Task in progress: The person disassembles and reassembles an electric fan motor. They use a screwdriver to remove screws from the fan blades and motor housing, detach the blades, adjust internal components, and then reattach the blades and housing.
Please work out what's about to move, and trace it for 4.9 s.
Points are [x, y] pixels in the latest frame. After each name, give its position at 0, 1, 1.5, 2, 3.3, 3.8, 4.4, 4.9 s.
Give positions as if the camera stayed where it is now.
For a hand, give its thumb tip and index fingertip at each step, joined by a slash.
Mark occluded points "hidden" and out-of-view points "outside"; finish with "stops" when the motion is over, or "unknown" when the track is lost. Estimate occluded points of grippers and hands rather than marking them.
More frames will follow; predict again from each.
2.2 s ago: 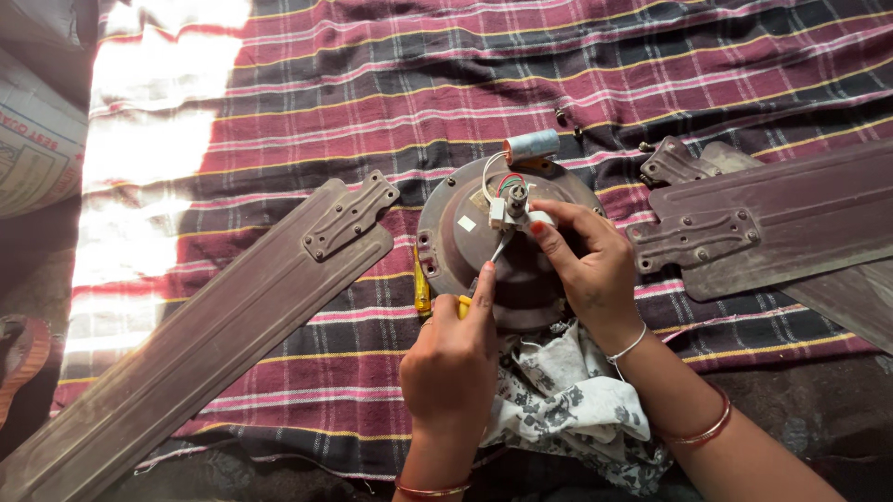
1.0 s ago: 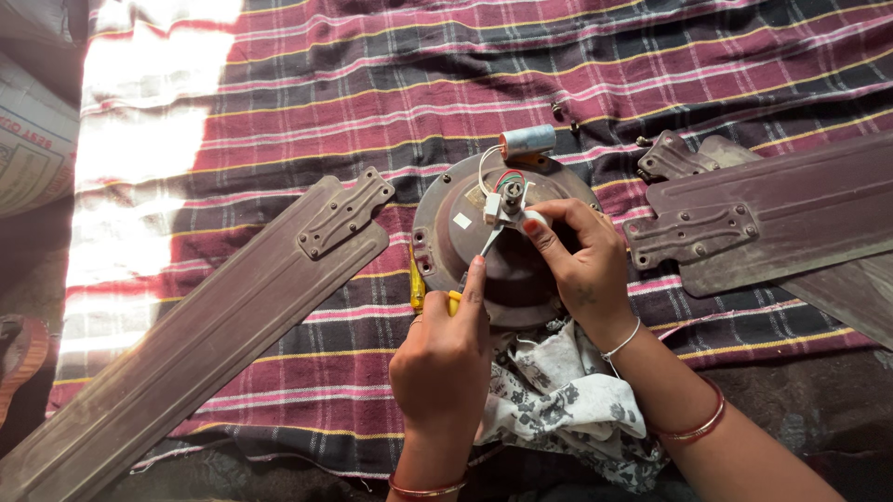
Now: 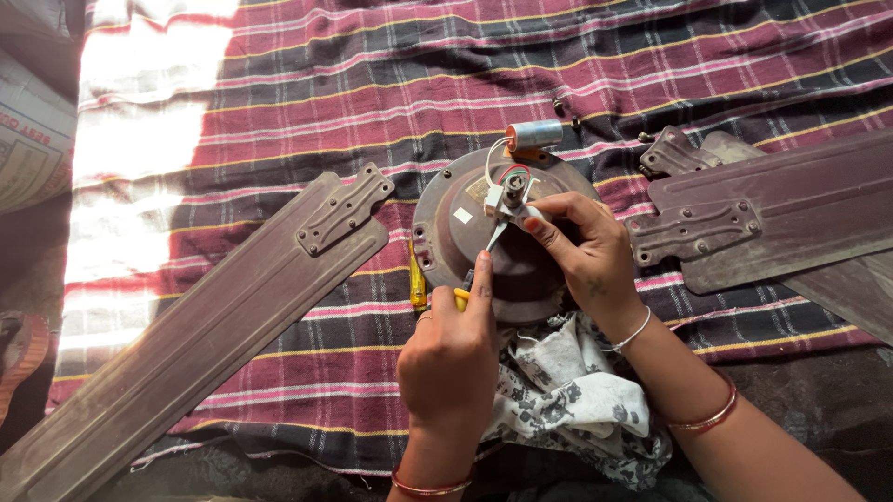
left hand: [470, 300]/[482, 253] [479, 280]/[483, 246] [465, 294]/[472, 252] [470, 292]/[476, 244] [478, 271]/[483, 261] [479, 263]/[474, 251] [485, 272]/[470, 251] [477, 261]/[474, 251]
right hand: [528, 220]/[535, 211] [528, 224]/[534, 211] [521, 232]/[537, 194] [507, 234]/[505, 186] stops

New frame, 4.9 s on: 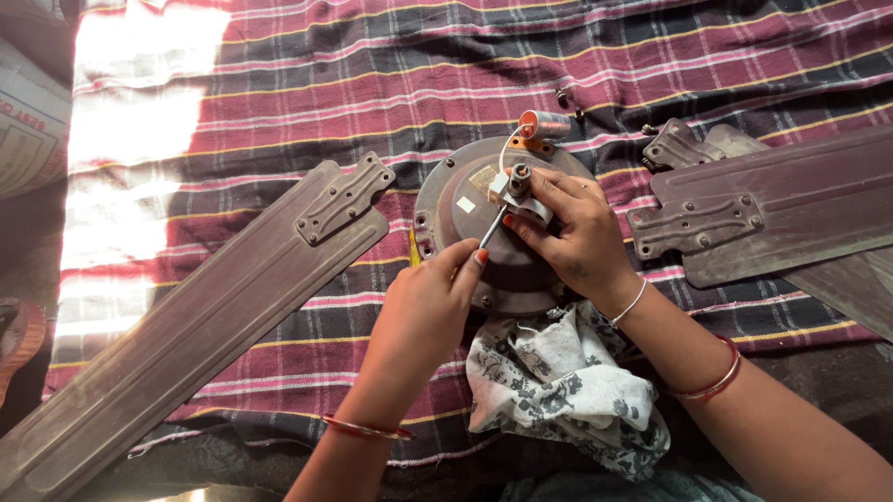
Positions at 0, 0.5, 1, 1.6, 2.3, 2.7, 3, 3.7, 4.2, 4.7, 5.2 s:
yellow-handled screwdriver: [467, 271] [492, 299] [485, 301] [473, 290] [476, 287] [472, 288] [474, 287] [477, 295] [463, 285] [476, 295] [464, 284]
left hand: [481, 253]/[478, 244] [485, 260]/[516, 277] [499, 308]/[481, 278] [481, 304]/[464, 265] [483, 302]/[468, 266] [473, 301]/[467, 262] [482, 297]/[471, 265] [474, 282]/[476, 265] [473, 289]/[455, 262] [459, 276]/[471, 276] [472, 292]/[458, 264]

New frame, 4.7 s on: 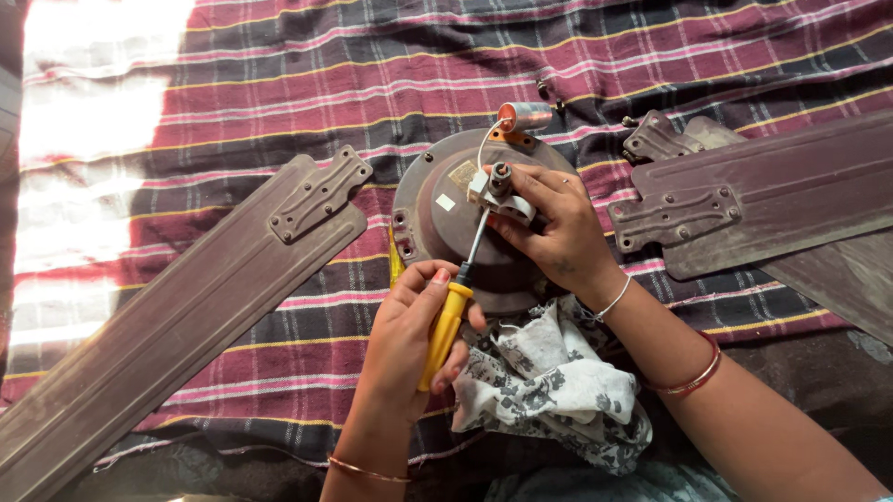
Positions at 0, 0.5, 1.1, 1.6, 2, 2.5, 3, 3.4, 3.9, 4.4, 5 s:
yellow-handled screwdriver: [459, 291] [447, 280] [448, 288] [438, 280] [445, 286] [454, 292] [449, 285] [452, 290] [449, 286] [428, 297] [464, 237]
left hand: [442, 273]/[453, 272] [455, 289]/[440, 261] [434, 279]/[450, 264] [444, 292]/[430, 260] [452, 288]/[434, 256] [466, 303]/[447, 281] [448, 282]/[435, 253] [461, 300]/[441, 277] [454, 286]/[442, 251] [456, 277]/[444, 279] [489, 214]/[472, 202]

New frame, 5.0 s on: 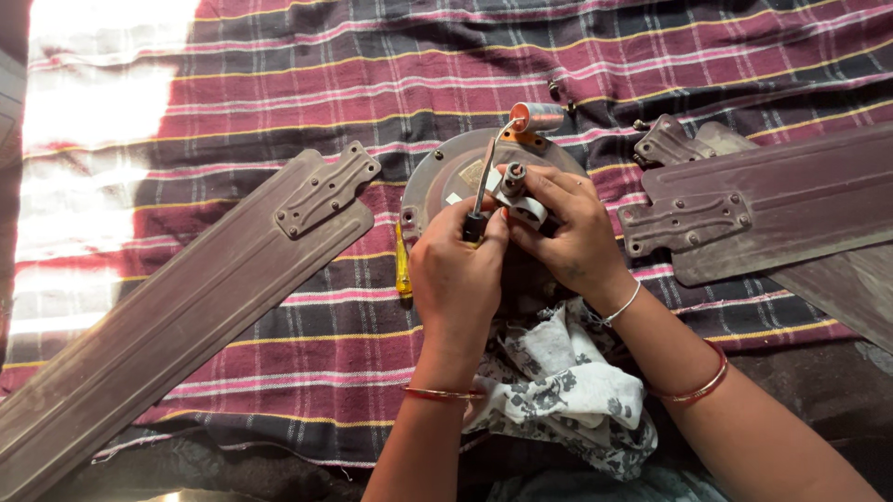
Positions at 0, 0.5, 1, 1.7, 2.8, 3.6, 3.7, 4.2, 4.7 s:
yellow-handled screwdriver: [473, 234] [474, 232] [447, 273] [449, 275] [457, 278] [465, 297] [462, 292] stops
left hand: [500, 212]/[482, 200] [499, 208]/[484, 197] [466, 275]/[455, 248] [448, 284]/[459, 247] [471, 279]/[463, 249] [463, 272]/[477, 256] [477, 284]/[473, 257] [477, 291]/[481, 247] [479, 288]/[482, 249]

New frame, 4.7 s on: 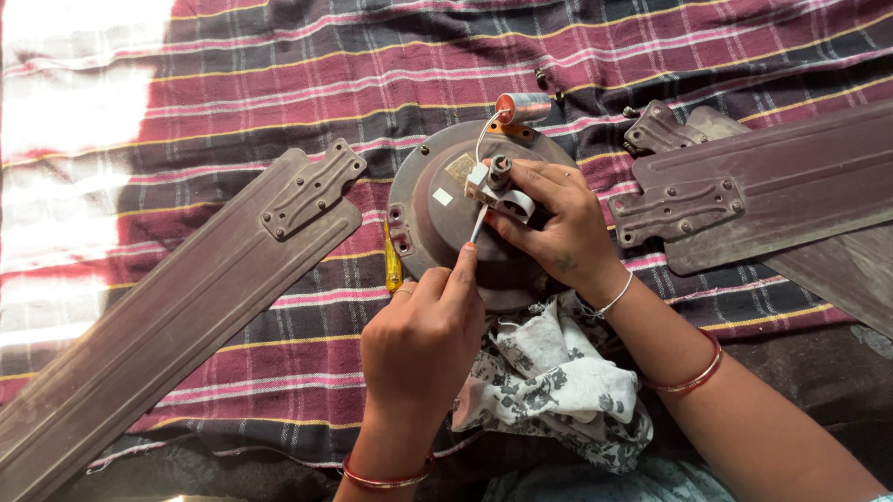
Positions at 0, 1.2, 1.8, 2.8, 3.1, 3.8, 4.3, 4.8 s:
yellow-handled screwdriver: [452, 282] [460, 297] [445, 286] [462, 297] [470, 306] [441, 277] stops
left hand: [468, 284]/[470, 244] [451, 267]/[472, 241] [452, 294]/[464, 247] [449, 268]/[473, 243] [451, 280]/[481, 258] [455, 280]/[450, 248] [458, 279]/[453, 250] [457, 272]/[450, 245]

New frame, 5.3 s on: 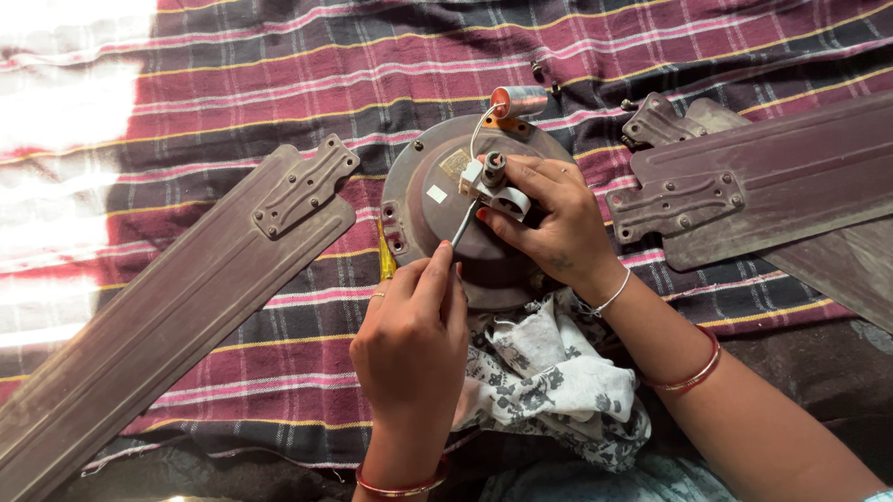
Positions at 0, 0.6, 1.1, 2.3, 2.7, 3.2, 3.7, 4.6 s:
yellow-handled screwdriver: [437, 275] [438, 276] [437, 275] [449, 284] [440, 277] [439, 277] [454, 293] [446, 251]
left hand: [455, 273]/[445, 246] [457, 271]/[446, 247] [454, 274]/[446, 242] [466, 281]/[454, 246] [458, 276]/[449, 240] [457, 276]/[448, 242] [460, 264]/[470, 251] [473, 224]/[455, 219]

